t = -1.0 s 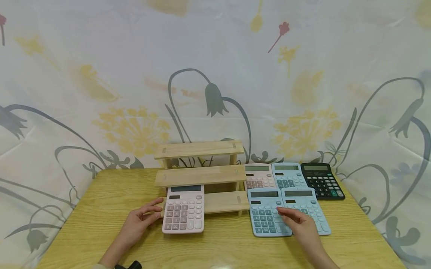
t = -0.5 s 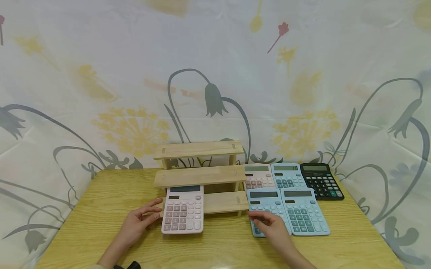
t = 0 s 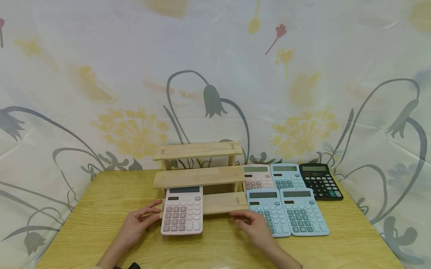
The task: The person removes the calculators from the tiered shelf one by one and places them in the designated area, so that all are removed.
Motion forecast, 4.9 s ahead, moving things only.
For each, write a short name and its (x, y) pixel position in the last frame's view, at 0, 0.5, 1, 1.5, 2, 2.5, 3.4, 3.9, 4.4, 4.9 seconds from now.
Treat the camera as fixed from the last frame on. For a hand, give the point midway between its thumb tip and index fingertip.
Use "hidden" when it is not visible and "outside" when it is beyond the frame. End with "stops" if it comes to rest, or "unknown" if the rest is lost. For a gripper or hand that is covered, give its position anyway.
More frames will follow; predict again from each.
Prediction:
pale pink calculator: (182, 211) (182, 211) (182, 211) (182, 211) (182, 211) (182, 211) (182, 210) (184, 212) (186, 212) (192, 214)
right hand: (233, 216) (219, 214) (209, 216) (205, 217) (202, 218) (201, 218) (200, 217) (202, 217) (205, 218) (211, 219)

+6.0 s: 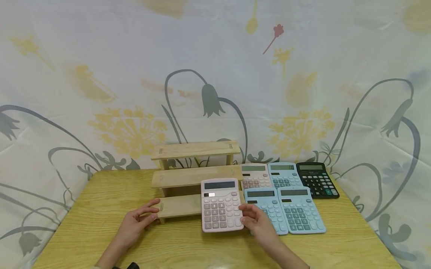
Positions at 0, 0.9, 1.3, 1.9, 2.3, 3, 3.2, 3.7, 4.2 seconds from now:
pale pink calculator: (222, 205) (258, 197) (276, 192) (312, 191) (333, 196) (340, 202) (338, 203) (335, 208) (334, 209)
right hand: (242, 212) (277, 204) (295, 202) (330, 201) (351, 203) (360, 207) (359, 207) (360, 212) (358, 211)

